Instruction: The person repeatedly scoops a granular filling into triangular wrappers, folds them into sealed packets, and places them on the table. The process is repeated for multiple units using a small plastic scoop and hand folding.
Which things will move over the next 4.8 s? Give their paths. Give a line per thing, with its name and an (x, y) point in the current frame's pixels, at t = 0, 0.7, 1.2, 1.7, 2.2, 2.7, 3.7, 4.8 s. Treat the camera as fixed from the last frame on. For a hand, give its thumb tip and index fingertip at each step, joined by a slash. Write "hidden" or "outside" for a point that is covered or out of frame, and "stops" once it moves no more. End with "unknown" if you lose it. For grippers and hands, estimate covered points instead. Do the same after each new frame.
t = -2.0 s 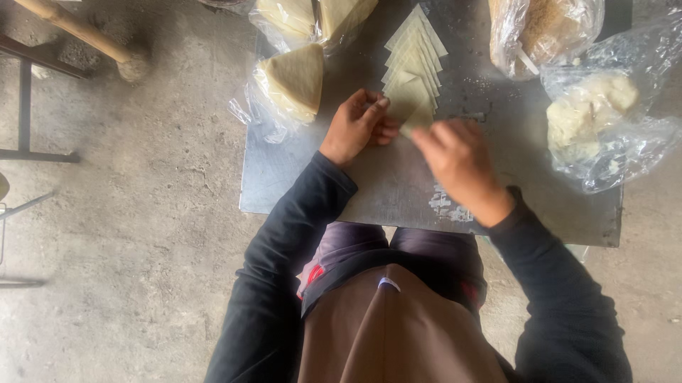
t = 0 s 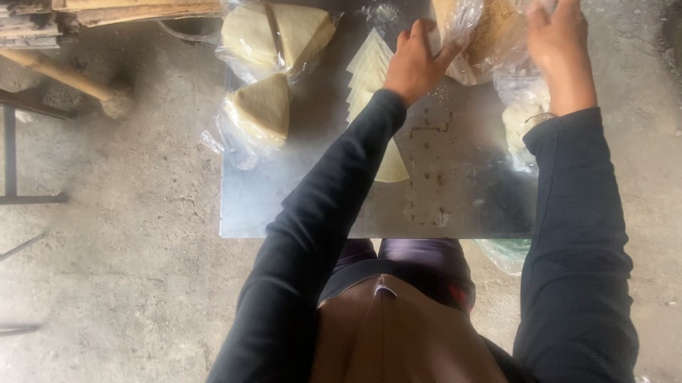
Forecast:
clear plastic bag of brown granular filling: (492, 34) (485, 38) (485, 44) (488, 43) (486, 52) stops
small white plastic scoop: hidden hidden hidden hidden (468, 59) (488, 60) (481, 61) (394, 164)
triangular pastry wrapper: (392, 165) (392, 165) (392, 165) (392, 165) (392, 165) (392, 165) (385, 162) (378, 164)
left hand: (471, 34)/(435, 10) (462, 11)/(455, 9) (442, 40)/(436, 28) (445, 71)/(435, 18) (406, 90)/(392, 58) (363, 167)/(357, 162) (369, 165)/(358, 156) (364, 168)/(359, 162)
right hand: (530, 2)/outside (532, 5)/outside (543, 28)/outside (472, 90)/(477, 88) (486, 54)/(485, 54) (499, 64)/(499, 62) (492, 63)/(494, 60) (417, 169)/(411, 163)

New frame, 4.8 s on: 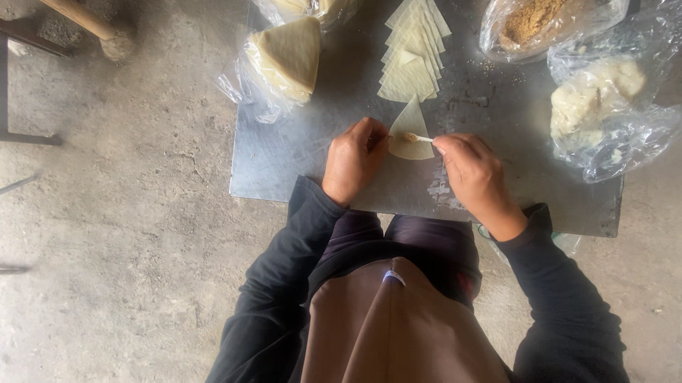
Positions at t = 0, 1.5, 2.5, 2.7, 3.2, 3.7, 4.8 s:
small white plastic scoop: (420, 138) (487, 84) (528, 34) (532, 30) (471, 98) (417, 140) (420, 136)
right hand: (444, 147)/(439, 139) (517, 99)/(506, 102) (543, 43)/(544, 36) (548, 38)/(550, 29) (499, 107)/(498, 99) (438, 150)/(434, 144) (434, 151)/(430, 145)

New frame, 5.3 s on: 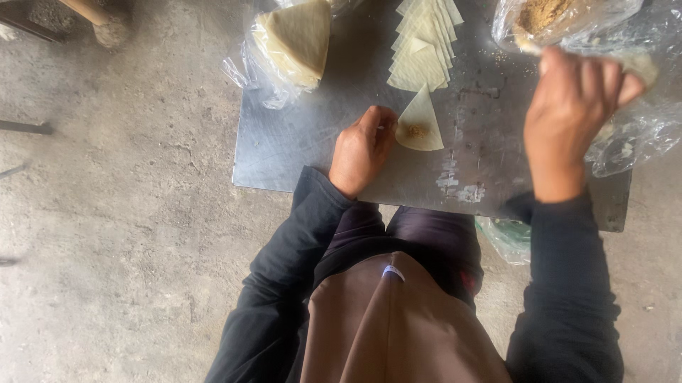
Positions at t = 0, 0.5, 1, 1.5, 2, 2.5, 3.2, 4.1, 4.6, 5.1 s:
small white plastic scoop: (532, 47) (536, 32) stops
left hand: (393, 125)/(388, 118) (396, 132)/(394, 124) (404, 133)/(402, 123) (408, 136)/(404, 127) (406, 137)/(406, 129) (406, 138)/(408, 127) (405, 143)/(411, 131) (407, 147)/(415, 131) (402, 154)/(415, 132) (410, 123)/(413, 116)
right hand: (544, 67)/(540, 63) (449, 145)/(448, 129) (439, 145)/(439, 137) (438, 154)/(438, 145) (437, 144)/(437, 132) (425, 139)/(429, 122) (430, 137)/(428, 132) (419, 157)/(421, 136) (422, 144)/(421, 134) (429, 130)/(425, 121)

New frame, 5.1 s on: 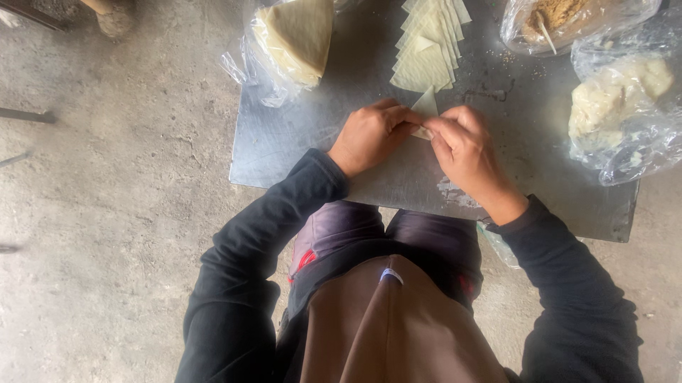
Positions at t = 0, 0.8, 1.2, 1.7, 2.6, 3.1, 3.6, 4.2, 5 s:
left hand: (412, 124)/(415, 116) (412, 135)/(408, 122) (414, 124)/(411, 113) (412, 122)/(412, 115) (415, 110)/(416, 107) (418, 112)/(415, 103) (412, 110)/(414, 98) (419, 114)/(417, 102) (386, 76)/(379, 69)
right hand: (432, 131)/(428, 123) (417, 135)/(423, 131) (416, 134)/(424, 131) (420, 131)/(426, 124) (430, 123)/(434, 117) (430, 118)/(433, 111) (417, 141)/(425, 111) (435, 116)/(441, 104) (577, 226)/(578, 227)

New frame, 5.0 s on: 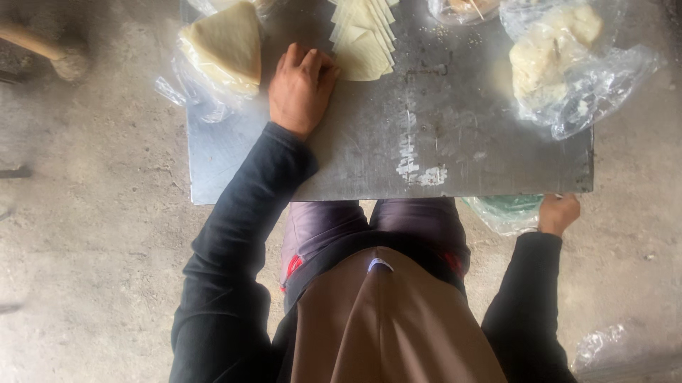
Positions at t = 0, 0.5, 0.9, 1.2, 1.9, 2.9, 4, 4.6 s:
small white plastic scoop: (476, 10) (476, 10) (476, 10) (476, 10) (476, 10) (476, 10) outside outside
triangular pastry wrapper: (359, 60) (359, 60) (359, 60) (364, 53) (361, 48) (369, 91) (375, 100) (375, 100)
left hand: (335, 69)/(326, 64) (341, 69)/(330, 63) (341, 72)/(334, 65) (346, 71)/(337, 66) (340, 62)/(333, 58) (361, 105)/(354, 76) (357, 111)/(354, 91) (353, 111)/(349, 91)
right hand: (556, 182)/(558, 183) (644, 145)/(641, 142) (392, 47)/(371, 45) (399, 27)/(380, 15) (383, 37)/(379, 33) (379, 129)/(364, 117) (498, 14)/(491, 2) (495, 2)/outside

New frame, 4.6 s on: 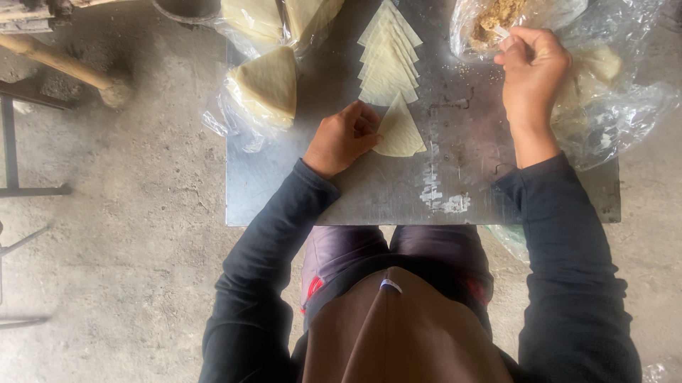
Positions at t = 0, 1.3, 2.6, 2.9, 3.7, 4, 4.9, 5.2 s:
small white plastic scoop: (501, 33) (408, 137) (492, 31) (500, 29) (422, 135) (416, 141) (412, 138) (507, 41)
right hand: (512, 40)/(510, 30) (427, 144)/(424, 140) (503, 47)/(500, 44) (514, 40)/(515, 38) (445, 141)/(447, 135) (436, 151)/(434, 148) (435, 150)/(433, 146) (531, 71)/(527, 66)

